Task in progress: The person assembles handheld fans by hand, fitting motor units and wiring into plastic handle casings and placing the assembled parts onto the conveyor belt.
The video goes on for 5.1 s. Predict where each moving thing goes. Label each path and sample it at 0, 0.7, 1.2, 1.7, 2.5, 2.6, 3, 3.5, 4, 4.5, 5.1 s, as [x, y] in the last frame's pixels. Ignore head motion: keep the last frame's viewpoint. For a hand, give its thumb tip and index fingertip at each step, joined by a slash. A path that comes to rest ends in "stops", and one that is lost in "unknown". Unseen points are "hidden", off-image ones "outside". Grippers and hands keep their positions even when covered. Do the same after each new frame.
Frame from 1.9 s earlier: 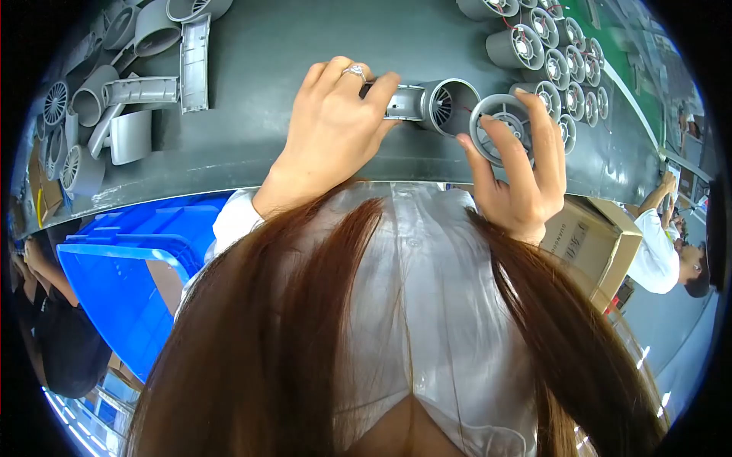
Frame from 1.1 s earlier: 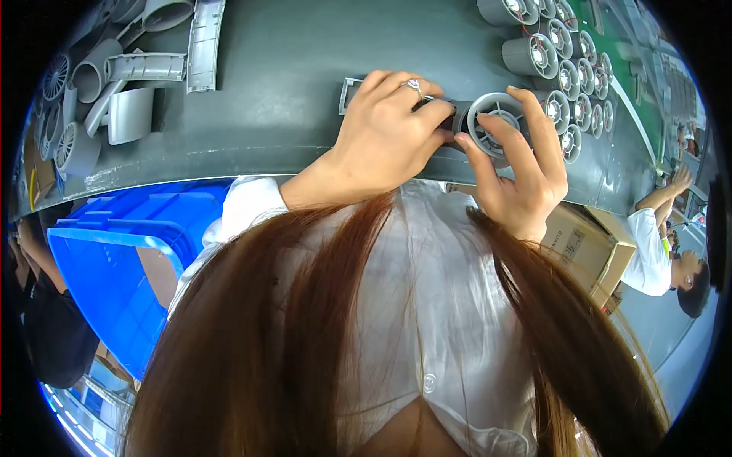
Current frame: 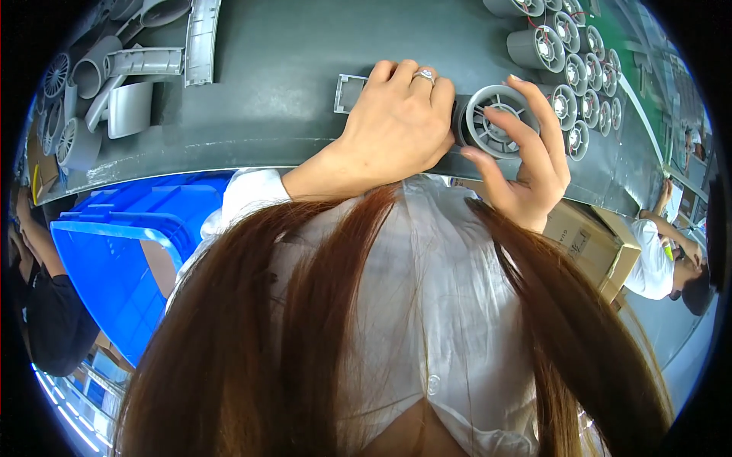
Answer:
gray plastic fan casing with handle: [455, 119] [343, 77] [442, 107] [445, 109] [439, 116] [439, 116] [441, 117] [439, 117] [440, 120] [447, 112] [441, 123]
gray fan motor unit with red wire: [496, 121] [491, 111] [489, 108] [493, 115] [486, 123] [480, 124] [482, 125] [485, 129] [489, 132] [492, 136] [483, 128]
left hand: [438, 121]/[433, 98] [431, 99]/[423, 95] [428, 91]/[419, 93] [425, 91]/[419, 96] [420, 104]/[415, 102] [413, 105]/[420, 97] [414, 102]/[421, 100] [401, 98]/[411, 98] [403, 131]/[411, 122] [402, 136]/[416, 128] [402, 127]/[411, 117]
right hand: [469, 141]/[494, 111] [456, 141]/[491, 115] [472, 145]/[494, 113] [482, 156]/[501, 129] [470, 173]/[490, 151] [468, 173]/[487, 152] [475, 174]/[493, 153] [484, 179]/[503, 153] [481, 175]/[505, 157] [491, 174]/[501, 153] [479, 159]/[502, 140]

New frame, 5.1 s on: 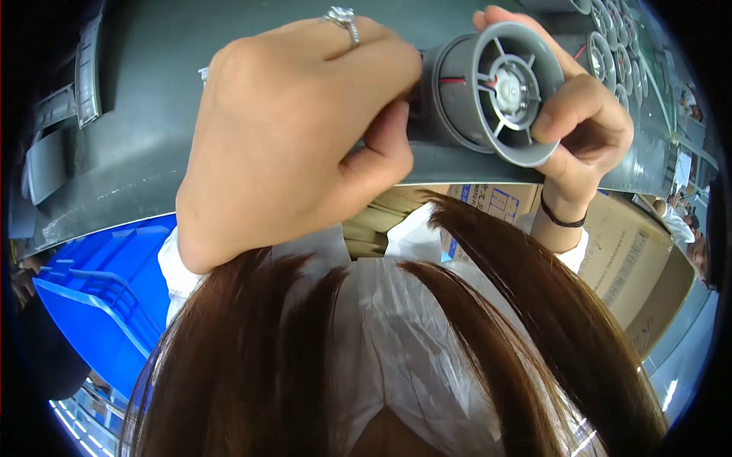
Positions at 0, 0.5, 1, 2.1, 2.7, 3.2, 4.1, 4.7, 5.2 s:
gray plastic fan casing with handle: [422, 91] [414, 92] [396, 96] [414, 134] [398, 115] [407, 100] [395, 96] [383, 117] [381, 120]
gray fan motor unit with red wire: [503, 91] [505, 103] [485, 104] [485, 191] [479, 150] [479, 129] [476, 123] [468, 125] [461, 125]
left hand: [351, 111]/[363, 90] [351, 105]/[372, 89] [345, 110]/[366, 90] [363, 146]/[338, 155] [355, 131]/[335, 139] [358, 146]/[352, 118] [318, 148]/[321, 127] [297, 168]/[298, 135] [286, 151]/[297, 127]
right hand: [504, 152]/[539, 111] [516, 176]/[537, 134] [484, 153]/[516, 133] [412, 256]/[540, 124] [427, 199]/[514, 64] [405, 186]/[479, 43] [411, 207]/[477, 38] [409, 164]/[463, 49] [395, 169]/[461, 54]

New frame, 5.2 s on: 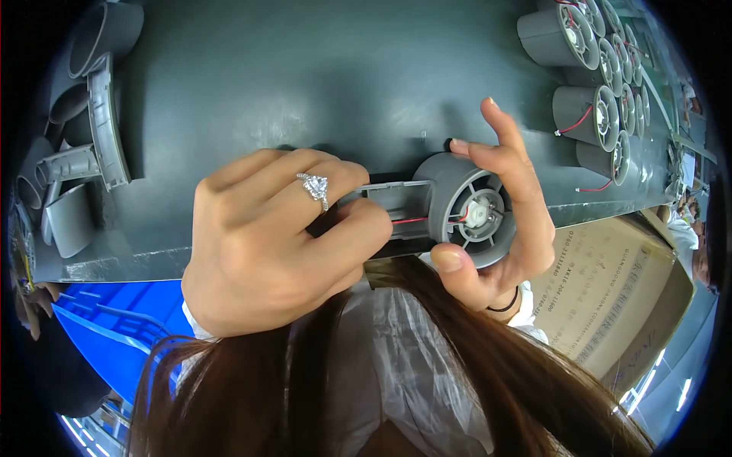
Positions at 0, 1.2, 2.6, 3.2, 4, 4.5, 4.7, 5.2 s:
gray fan motor unit with red wire: [476, 215] [508, 215] [473, 228] [481, 216] hidden hidden hidden hidden
gray plastic fan casing with handle: [103, 97] [103, 97] [103, 97] [103, 97] [103, 97] [103, 97] [103, 97] [104, 75]
left hand: [325, 228]/[337, 216] [352, 229]/[347, 217] [350, 226]/[328, 230] [356, 235]/[330, 213] outside unknown
right hand: [422, 254]/[479, 139] [414, 241]/[475, 151] [463, 215]/[455, 168] [469, 202]/[460, 157] [443, 211]/[453, 176] [438, 212]/[445, 185] [442, 208]/[446, 180] [437, 208]/[443, 176]

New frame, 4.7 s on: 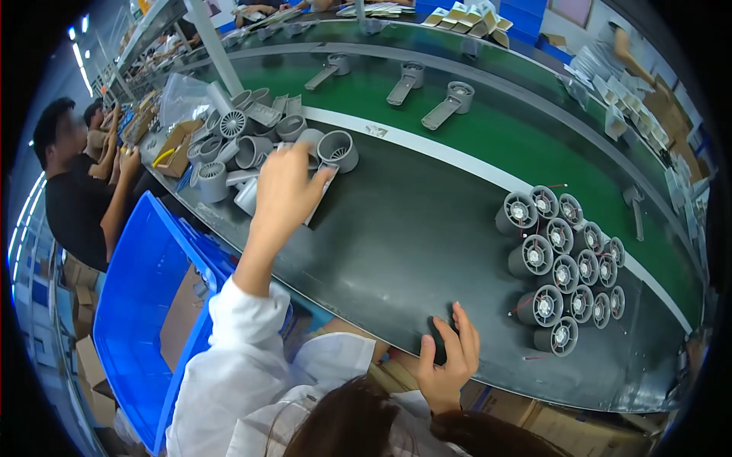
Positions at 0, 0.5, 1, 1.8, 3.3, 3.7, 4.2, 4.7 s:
gray plastic fan casing with handle: [326, 171] [326, 167] [351, 217] [427, 251] [417, 269] [412, 289] [412, 291] [406, 286]
gray fan motor unit with red wire: [517, 213] [517, 213] [517, 213] [517, 213] [512, 213] [487, 296] [483, 313] [487, 335]
left hand: [337, 174]/[316, 143] [329, 195]/[312, 169] [332, 233]/[340, 217] [366, 270]/[384, 244] [368, 271]/[402, 270] [361, 285]/[396, 287] [369, 290]/[401, 288] [399, 332]/[418, 306]
right hand: [430, 338]/[438, 322] [427, 338]/[438, 320] [440, 339]/[444, 321] [429, 283]/[468, 201] [524, 231]/[506, 189] [473, 307]/[505, 276] [460, 339]/[485, 277] [469, 350]/[501, 290]

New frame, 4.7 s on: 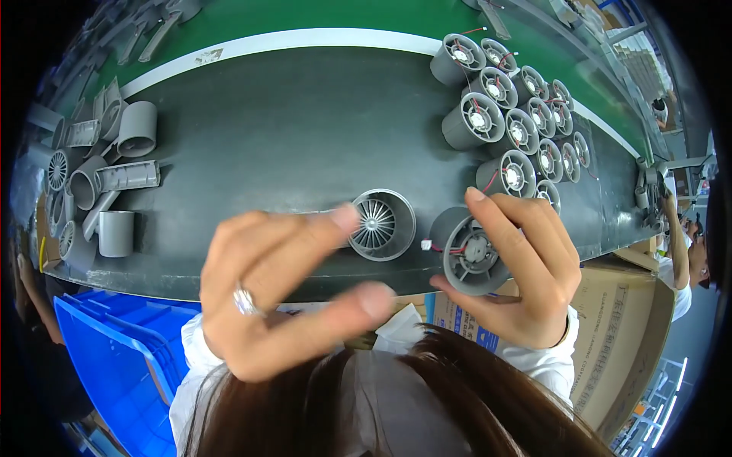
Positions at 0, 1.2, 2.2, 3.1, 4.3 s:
gray plastic fan casing with handle: [357, 226] [357, 226] [357, 226] [357, 226] [340, 231]
gray fan motor unit with red wire: [471, 250] [417, 287] [416, 284] [411, 314] [438, 238]
left hand: [358, 308]/[368, 274] [333, 287]/[338, 297] [330, 298]/[334, 310] [350, 324]/[317, 342] [337, 256]/[331, 224]
right hand: [453, 274]/[472, 189] [391, 322]/[415, 291] [384, 340]/[412, 281] [405, 333]/[403, 339] [448, 257]/[434, 230]

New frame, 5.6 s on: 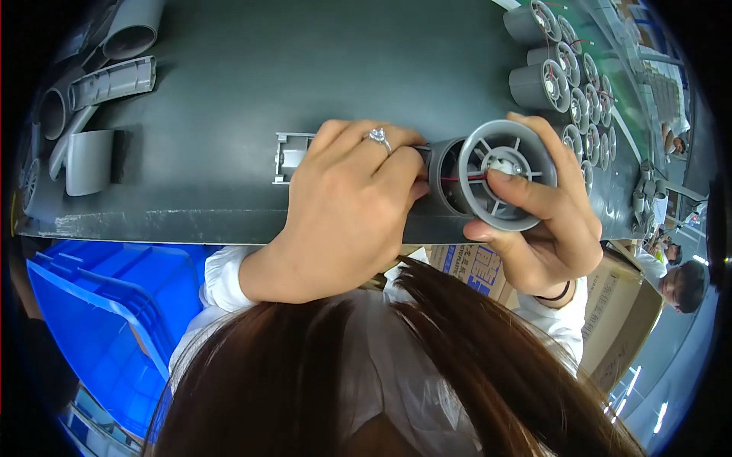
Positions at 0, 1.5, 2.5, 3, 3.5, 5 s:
gray plastic fan casing with handle: [428, 169] [421, 174] [400, 201] [393, 204] [391, 196] [377, 190]
gray fan motor unit with red wire: [501, 175] [484, 176] [454, 240] [447, 242] [450, 220] [439, 187]
left hand: [410, 184]/[408, 176] [390, 174]/[405, 166] [373, 213]/[366, 209] [370, 226]/[362, 215] [369, 216]/[368, 203] [341, 216]/[333, 209]
right hand: [453, 235]/[494, 169] [461, 228]/[493, 179] [412, 282]/[447, 252] [406, 277]/[444, 253] [415, 255]/[451, 220] [418, 210]/[454, 141]

